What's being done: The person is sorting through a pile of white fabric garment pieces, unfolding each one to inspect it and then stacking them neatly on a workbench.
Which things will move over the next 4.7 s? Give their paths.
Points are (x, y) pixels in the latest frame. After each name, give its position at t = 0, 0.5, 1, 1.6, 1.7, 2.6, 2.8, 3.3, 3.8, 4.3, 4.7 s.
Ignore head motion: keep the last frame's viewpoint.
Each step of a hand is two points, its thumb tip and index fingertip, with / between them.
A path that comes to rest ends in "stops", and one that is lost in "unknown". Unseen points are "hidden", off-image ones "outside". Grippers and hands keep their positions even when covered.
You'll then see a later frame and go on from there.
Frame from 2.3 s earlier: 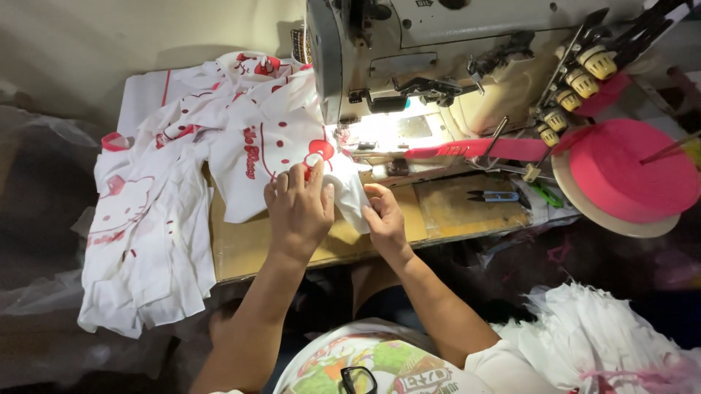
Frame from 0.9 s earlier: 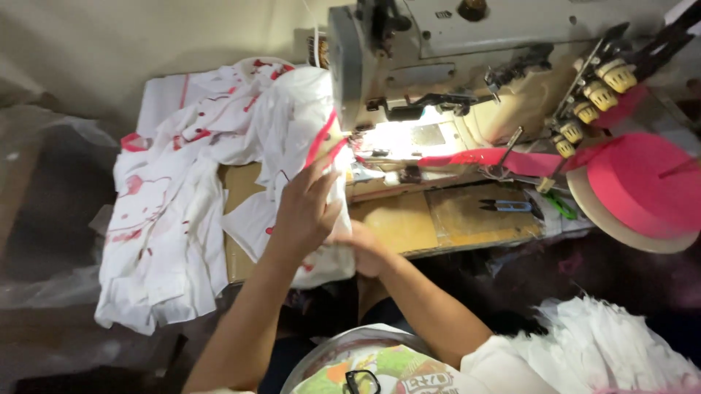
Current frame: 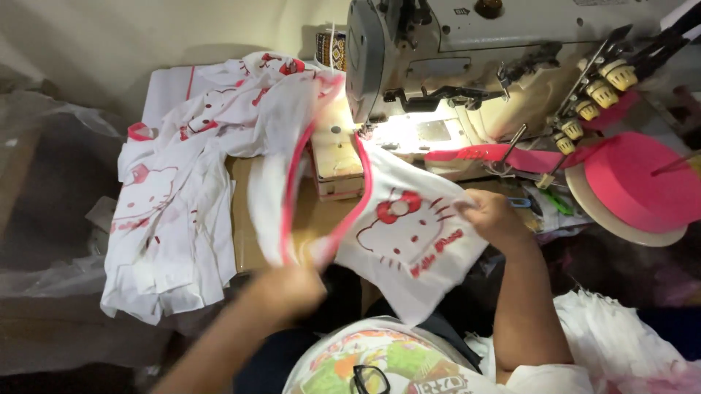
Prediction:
white Hello Kitty garment piece: (389, 224) (281, 226) (322, 188) (320, 194) (317, 198) (334, 182) (325, 175) (318, 191) (327, 194) (329, 191) (313, 160)
left hand: (304, 254)/(305, 249) (301, 216)/(299, 219) (352, 161)/(349, 152) (349, 187)/(362, 173) (355, 185)/(365, 168) (345, 156)/(340, 141) (333, 138)/(329, 122) (324, 255)/(317, 247) (306, 259)/(311, 245) (301, 237)/(317, 222) (298, 138)/(307, 127)
right hand: (451, 204)/(459, 214) (326, 216)/(331, 226) (354, 223)/(351, 214) (378, 221)/(378, 219) (383, 221)/(377, 216) (386, 221)/(382, 221) (369, 218)/(367, 220) (364, 215)/(360, 192) (389, 212)/(384, 190) (390, 220)/(384, 201) (376, 174)/(368, 163)

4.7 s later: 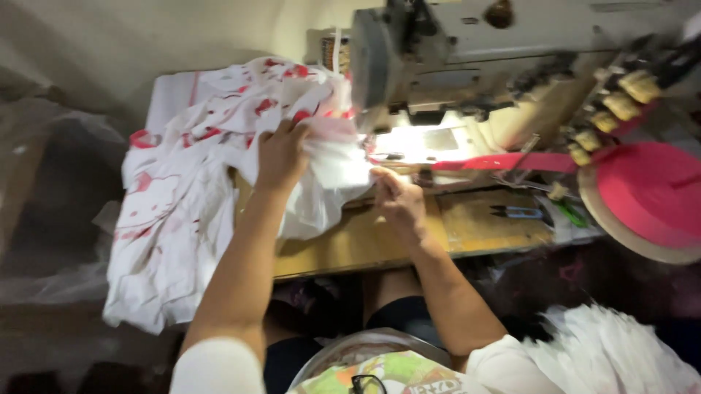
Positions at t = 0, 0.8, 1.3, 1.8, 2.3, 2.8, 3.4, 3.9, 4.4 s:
white Hello Kitty garment piece: (318, 170) (299, 128) stops
white Hello Kitty garment piece: (156, 217) (166, 211) (169, 222) (235, 253) (281, 252) (278, 290) (293, 291) (307, 273) (330, 246)
left hand: (302, 145)/(312, 134) (161, 209)/(144, 207) (211, 231)/(229, 220) (200, 226)/(186, 202) (110, 192)/(113, 178) (197, 248)/(204, 224) (201, 239)/(205, 221) (200, 201)/(207, 199) (284, 232)/(295, 216)
right hand: (382, 183)/(374, 172) (257, 183)/(259, 157) (274, 183)/(270, 166) (265, 200)/(266, 190) (329, 229)/(330, 224) (330, 294)/(326, 291) (334, 275)/(326, 271) (348, 298)/(348, 291) (363, 243)/(364, 242)

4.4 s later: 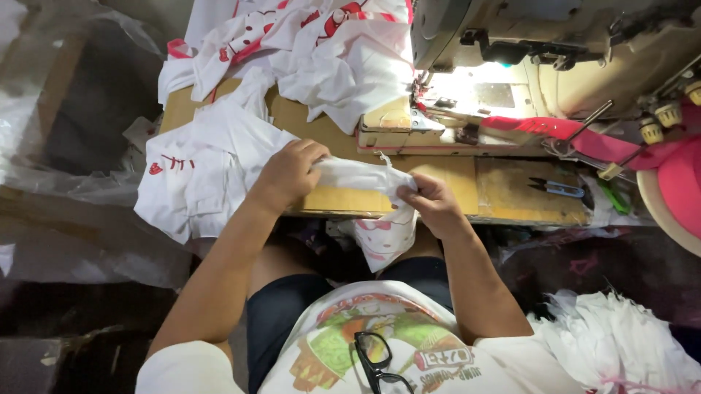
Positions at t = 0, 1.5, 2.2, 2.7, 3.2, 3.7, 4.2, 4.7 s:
white Hello Kitty garment piece: (367, 186) (355, 183) (368, 153) (369, 166) (384, 147) (361, 142) (367, 149) (383, 159)
left hand: (314, 171)/(327, 157) (313, 137)/(313, 134) (367, 99)/(377, 83) (409, 135)/(417, 113) (377, 116)/(379, 89) outside (400, 249)/(412, 247) (373, 196)/(386, 165)
right hand: (395, 193)/(396, 192) (395, 198)/(397, 192) (407, 192)/(407, 197) (429, 203)/(429, 210) (428, 188)/(429, 195) (422, 187)/(421, 196) (429, 198)/(431, 199) (443, 211)/(442, 216)

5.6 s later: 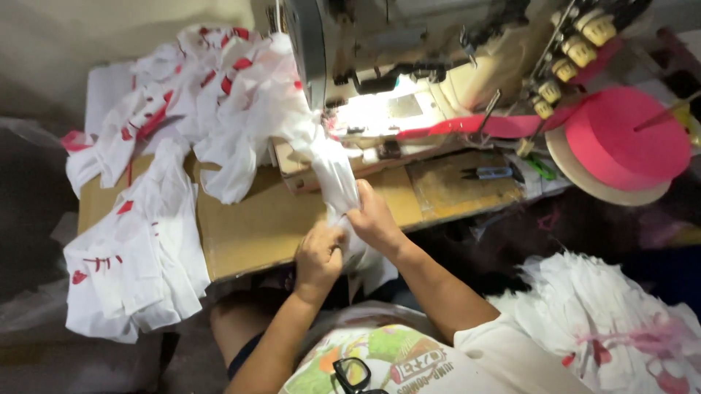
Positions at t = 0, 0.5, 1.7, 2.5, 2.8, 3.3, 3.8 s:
white Hello Kitty garment piece: (323, 170) (372, 212) (334, 198) (281, 160) (281, 167) (266, 100) (250, 94)
left hand: (335, 249)/(344, 236) (337, 254)/(339, 260) (314, 257)/(321, 254) (317, 167)/(311, 159) (325, 178)/(319, 156) (289, 119)/(296, 103) (262, 118)/(262, 102)
right hand: (354, 211)/(348, 195) (421, 217)/(416, 212) (364, 205)/(359, 204) (353, 182)/(352, 187) (361, 206)/(354, 196) (342, 166)/(334, 156) (353, 192)/(346, 173)

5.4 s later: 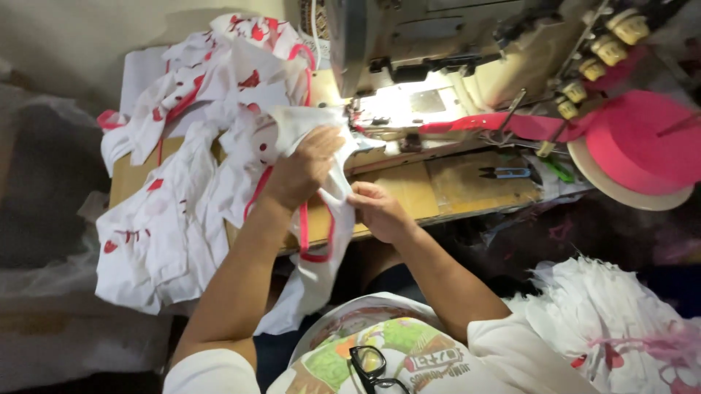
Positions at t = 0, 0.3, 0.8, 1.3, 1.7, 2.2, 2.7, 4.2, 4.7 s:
white Hello Kitty garment piece: (296, 181) (291, 167) (307, 164) (313, 169) (312, 150) (306, 137) (308, 147) (281, 112) (281, 112)
white Hello Kitty garment piece: (159, 230) (159, 230) (159, 230) (159, 230) (159, 230) (159, 230) (159, 230) (161, 219) (230, 224)
left hand: (325, 145)/(332, 127) (345, 162)/(346, 139) (335, 169)/(344, 165) (356, 196)/(355, 164) (339, 152)/(334, 128) (340, 164)/(342, 128) (328, 221)/(320, 215) (106, 228)/(136, 213) (304, 248)/(306, 223)
right hand: (349, 193)/(351, 199) (382, 203)/(380, 204) (396, 181)/(395, 176) (388, 191)/(390, 195) (380, 205)/(376, 202) (360, 175)/(361, 171) (366, 183)/(374, 176) (248, 171)/(244, 136) (255, 192)/(268, 185)

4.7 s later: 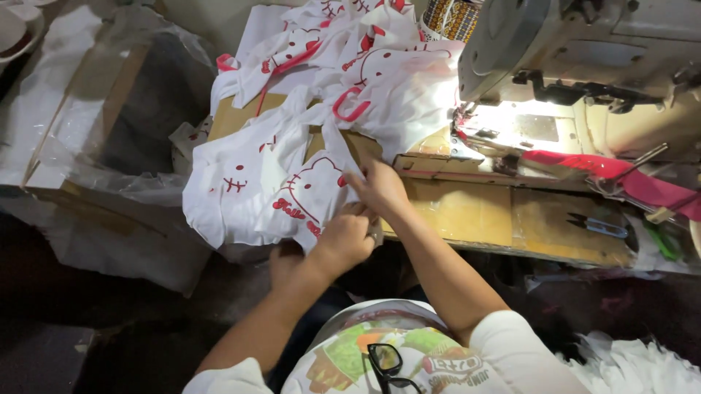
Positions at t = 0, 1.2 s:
white Hello Kitty garment piece: (312, 192) (480, 240)
right hand: (343, 168)/(354, 165) (468, 203)/(465, 191)

